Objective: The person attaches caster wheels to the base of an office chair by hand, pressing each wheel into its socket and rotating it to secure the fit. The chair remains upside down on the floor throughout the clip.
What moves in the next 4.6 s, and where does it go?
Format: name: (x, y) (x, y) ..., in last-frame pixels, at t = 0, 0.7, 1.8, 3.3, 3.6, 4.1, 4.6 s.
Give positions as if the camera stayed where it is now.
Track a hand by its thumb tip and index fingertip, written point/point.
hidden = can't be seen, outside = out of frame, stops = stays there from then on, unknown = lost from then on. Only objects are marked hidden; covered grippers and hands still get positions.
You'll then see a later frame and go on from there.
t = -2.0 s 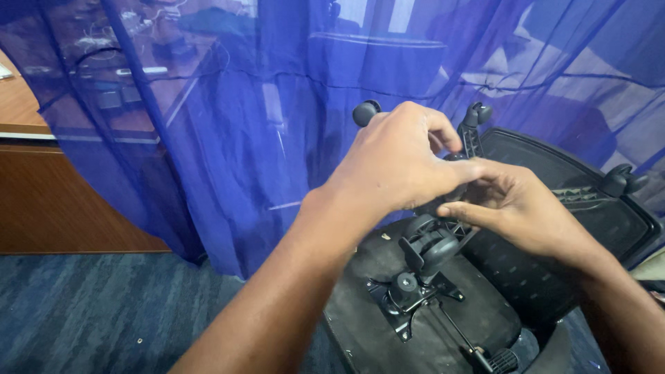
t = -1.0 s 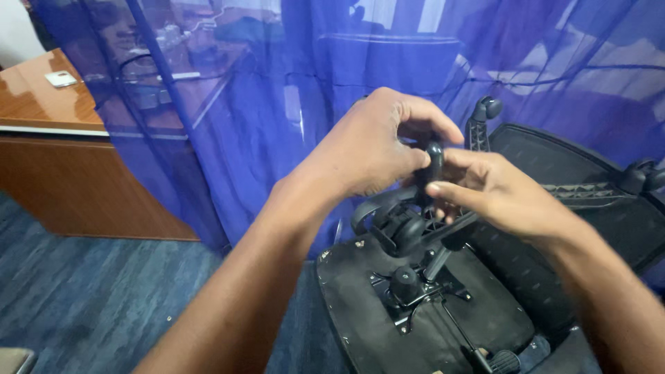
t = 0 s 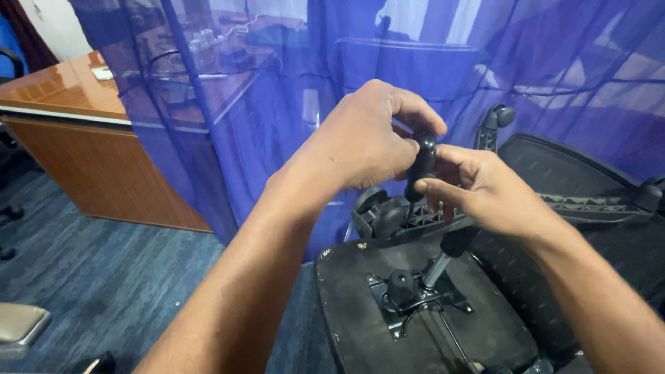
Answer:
black-handled screwdriver: (420, 168) (412, 169) (415, 173) (412, 174) (399, 178) (402, 174) (414, 185)
left hand: (415, 147)/(442, 128) (412, 141)/(395, 135) (415, 149)/(412, 139) (410, 153)/(397, 140) (389, 169)/(421, 152) (386, 158)/(420, 144) (400, 172)/(432, 156)
right hand: (417, 188)/(410, 178) (409, 187)/(413, 165) (403, 193)/(408, 172) (401, 192)/(411, 170) (406, 196)/(401, 190) (404, 189)/(401, 182) (414, 193)/(407, 183)

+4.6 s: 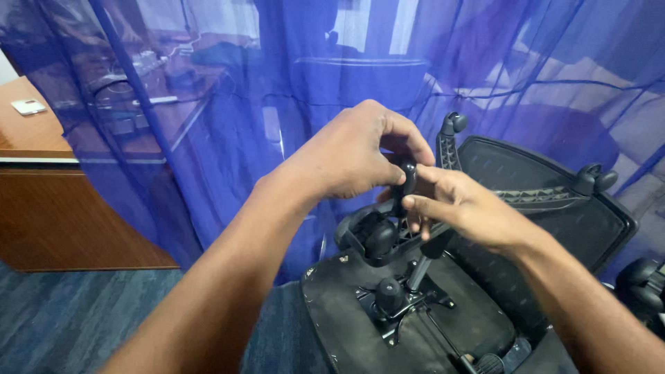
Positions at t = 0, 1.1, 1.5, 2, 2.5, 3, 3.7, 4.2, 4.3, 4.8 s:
black-handled screwdriver: (403, 191) (389, 173) (385, 178) (359, 188) (358, 183) (367, 188) (382, 178) (368, 169) (360, 172) (352, 168)
left hand: (393, 181)/(419, 164) (386, 165)/(401, 131) (382, 170)/(389, 153) (349, 177)/(368, 161) (353, 165)/(369, 150) (373, 168)/(365, 153) (380, 161)/(391, 132) (358, 151)/(374, 130) (346, 157)/(375, 138) (345, 151)/(357, 134)
right hand: (402, 199)/(393, 189) (395, 180)/(388, 181) (379, 200)/(379, 161) (353, 204)/(361, 179) (362, 205)/(362, 182) (357, 200)/(375, 180) (394, 198)/(388, 182) (364, 197)/(364, 184) (361, 196)/(358, 198) (358, 193)/(354, 182)

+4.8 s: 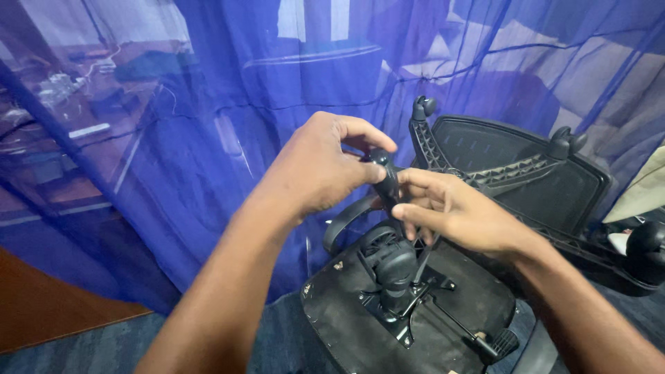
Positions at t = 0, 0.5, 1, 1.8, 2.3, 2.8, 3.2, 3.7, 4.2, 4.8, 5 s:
black-handled screwdriver: (388, 187) (398, 183) (404, 180) (434, 186) (402, 187) (397, 184) stops
left hand: (386, 172)/(389, 147) (396, 169)/(393, 150) (401, 160)/(394, 143) (437, 182)/(458, 152) (401, 171)/(403, 146) (392, 166)/(385, 143) (403, 160)/(398, 146) (407, 168)/(404, 150) (396, 177)/(403, 155) (402, 175)/(415, 143) (413, 163)/(410, 140)
right hand: (397, 214)/(385, 199) (394, 207)/(387, 190) (400, 202)/(400, 189) (428, 218)/(410, 219) (412, 216)/(392, 213) (394, 217)/(395, 206) (399, 209)/(398, 190) (399, 213)/(395, 200) (399, 207)/(394, 217) (395, 206)/(394, 210) (388, 206)/(396, 201)

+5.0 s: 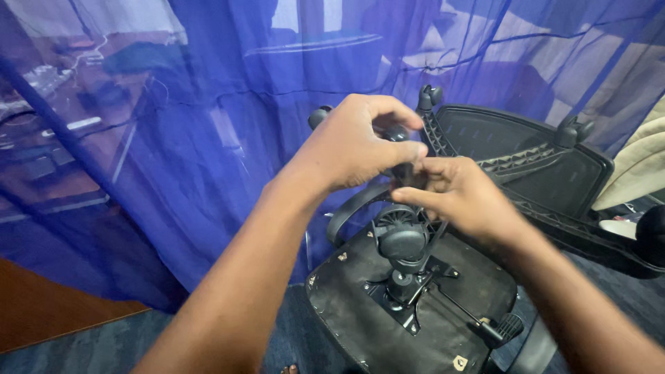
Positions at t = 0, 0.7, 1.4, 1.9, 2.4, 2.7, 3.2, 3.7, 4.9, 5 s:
black-handled screwdriver: (403, 172) (405, 168) (405, 171) (428, 157) (429, 171) (416, 163) (422, 159) (433, 165) (426, 155) (427, 156)
left hand: (423, 151)/(419, 129) (417, 147)/(411, 121) (418, 143)/(404, 115) (446, 134)/(421, 109) (429, 157)/(450, 126) (427, 137)/(399, 122) (433, 138)/(422, 114) (445, 147)/(441, 133) (440, 126)/(435, 112) (440, 130)/(443, 102)
right hand: (396, 196)/(404, 191) (415, 188)/(412, 170) (400, 192)/(411, 181) (417, 177)/(418, 147) (424, 192)/(419, 184) (404, 181)/(419, 171) (411, 182)/(419, 166) (430, 191)/(422, 168) (413, 180)/(415, 177) (419, 182)/(414, 181)

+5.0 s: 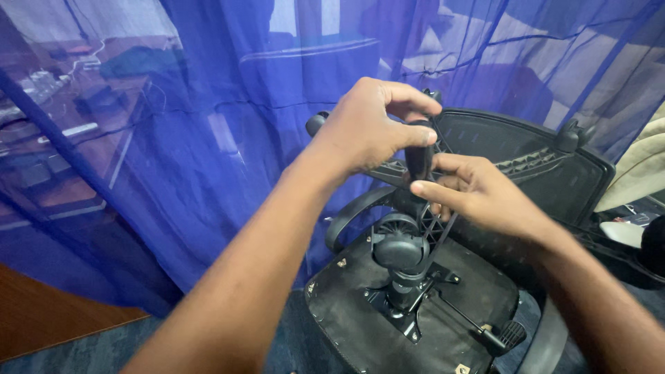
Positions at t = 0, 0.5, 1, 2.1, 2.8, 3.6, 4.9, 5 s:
black-handled screwdriver: (419, 164) (413, 163) (422, 169) (414, 182) (413, 173) (424, 180) (423, 176) (435, 172)
left hand: (431, 138)/(433, 110) (427, 142)/(424, 119) (442, 149)/(432, 125) (418, 174)/(452, 144) (431, 152)/(427, 137) (439, 152)/(438, 118) (430, 150)/(457, 127) (454, 154)/(452, 134)
right hand: (411, 190)/(406, 189) (398, 192)/(406, 190) (407, 198)/(421, 194) (415, 215)/(408, 209) (401, 205)/(416, 195) (411, 208)/(404, 192) (413, 188)/(412, 177) (408, 187)/(419, 179)

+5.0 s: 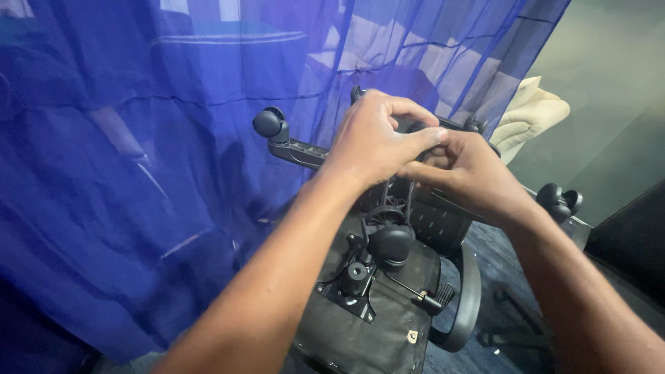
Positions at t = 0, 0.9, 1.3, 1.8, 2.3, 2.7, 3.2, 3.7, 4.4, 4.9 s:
black-handled screwdriver: (416, 154) (414, 144) (419, 134) (421, 133) (463, 115) (481, 135) (483, 163) (475, 161) (457, 181) (475, 158)
black five-legged chair base with casters: (391, 172) (391, 172) (399, 165) (397, 166) (404, 160) (394, 162) (373, 159) (374, 158) (373, 154) (379, 152)
left hand: (429, 138)/(421, 123) (427, 122)/(421, 89) (433, 118)/(410, 104) (437, 121)/(422, 110) (447, 137)/(439, 111) (454, 152)/(459, 131) (460, 173)/(467, 156) (453, 172)/(458, 156) (440, 191)/(450, 174) (469, 173)/(465, 149)
right hand: (401, 168)/(402, 161) (421, 160)/(399, 150) (401, 151)/(399, 149) (409, 149)/(410, 142) (471, 116)/(465, 97) (504, 133)/(493, 119) (492, 173)/(493, 152) (481, 167)/(486, 149) (473, 186)/(473, 183) (489, 160)/(491, 165)

